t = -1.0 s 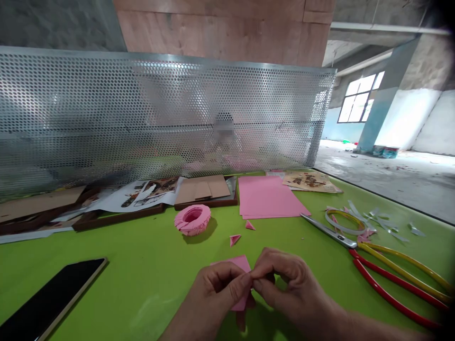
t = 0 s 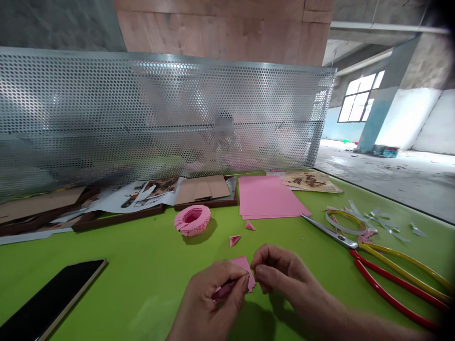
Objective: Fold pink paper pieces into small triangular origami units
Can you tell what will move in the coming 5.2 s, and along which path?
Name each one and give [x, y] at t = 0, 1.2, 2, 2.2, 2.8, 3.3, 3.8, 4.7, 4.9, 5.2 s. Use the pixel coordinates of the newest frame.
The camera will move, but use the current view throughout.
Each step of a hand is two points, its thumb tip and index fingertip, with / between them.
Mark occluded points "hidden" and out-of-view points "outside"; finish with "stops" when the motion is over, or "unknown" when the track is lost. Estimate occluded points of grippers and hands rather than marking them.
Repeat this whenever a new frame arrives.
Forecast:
pink folded paper unit: [231, 286] [239, 290] [245, 282] [246, 280] [246, 283] [246, 275] [248, 266] [250, 274] stops
left hand: [253, 280]/[261, 292] [256, 285]/[261, 304] [248, 268]/[257, 288] [251, 268]/[258, 299] [241, 261]/[248, 286] [244, 260]/[254, 285] [254, 270]/[258, 294] [254, 276]/[251, 314] [257, 275]/[247, 314] [259, 275]/[252, 314]
right hand: [252, 271]/[254, 277] [256, 282]/[255, 290] [254, 265]/[256, 279] [256, 265]/[257, 280] [256, 262]/[261, 278] [250, 268]/[251, 277] [249, 274]/[249, 279] [253, 265]/[252, 283] [253, 270]/[251, 283] [253, 276]/[247, 279]

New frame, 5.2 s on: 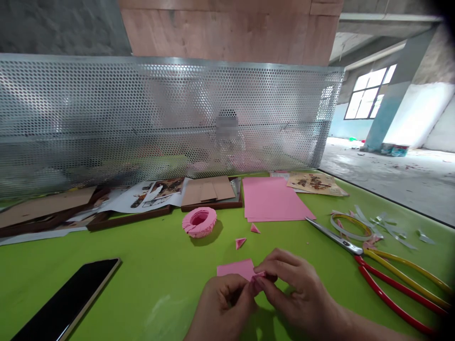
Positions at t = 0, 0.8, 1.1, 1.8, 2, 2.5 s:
pink folded paper unit: [257, 280] [251, 271] stops
left hand: [267, 280]/[260, 317] [264, 274]/[272, 283] [261, 282]/[269, 276] [253, 287]/[267, 277] [247, 285]/[259, 270] [248, 287]/[255, 271]
right hand: [261, 280]/[254, 282] [264, 279]/[247, 262] [258, 276]/[257, 277] [262, 294]/[249, 271] [261, 283]/[247, 274] [258, 280]/[253, 277]

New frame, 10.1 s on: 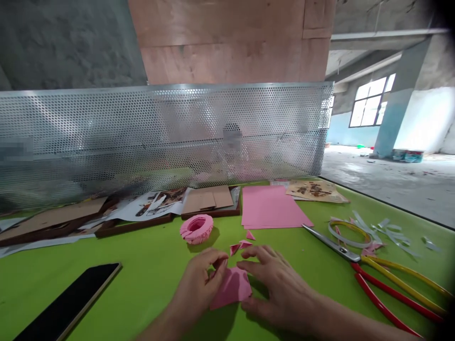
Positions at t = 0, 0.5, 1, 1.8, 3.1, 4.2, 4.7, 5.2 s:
small pink paper rectangle: [232, 287] [233, 290] [239, 296] [232, 303] [244, 278] [249, 286] [246, 267] [246, 279]
left hand: [228, 261]/[234, 269] [235, 276]/[237, 291] [234, 280]/[244, 279] [231, 262]/[234, 285] [235, 278]/[233, 272] [237, 293]/[243, 289] unknown
right hand: [247, 301]/[238, 282] [243, 293]/[242, 300] [249, 279]/[240, 270] [243, 282]/[259, 300] [257, 266]/[251, 269] [264, 267]/[256, 271] [248, 274]/[241, 276] [240, 292]/[243, 294]

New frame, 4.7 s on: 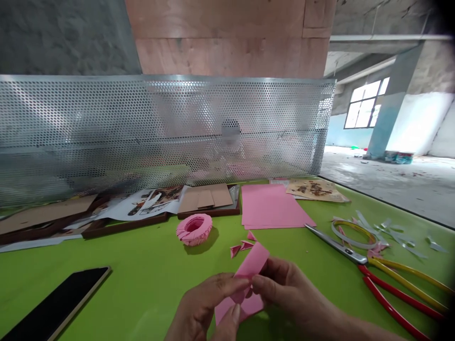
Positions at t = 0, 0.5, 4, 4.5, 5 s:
small pink paper rectangle: [248, 271] [248, 284] [252, 299] [259, 285] [251, 310]
right hand: [254, 282]/[246, 282] [246, 301]/[248, 303] [251, 297]/[256, 309] [259, 271]/[265, 286] [251, 290]/[261, 308]

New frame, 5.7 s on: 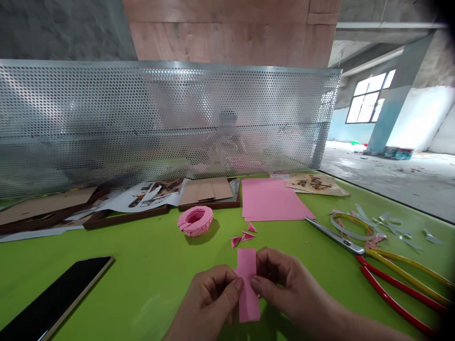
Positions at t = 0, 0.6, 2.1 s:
small pink paper rectangle: [248, 284] [252, 303] [250, 299]
right hand: [250, 285]/[250, 284] [258, 295]/[247, 301] [262, 289]/[245, 304]

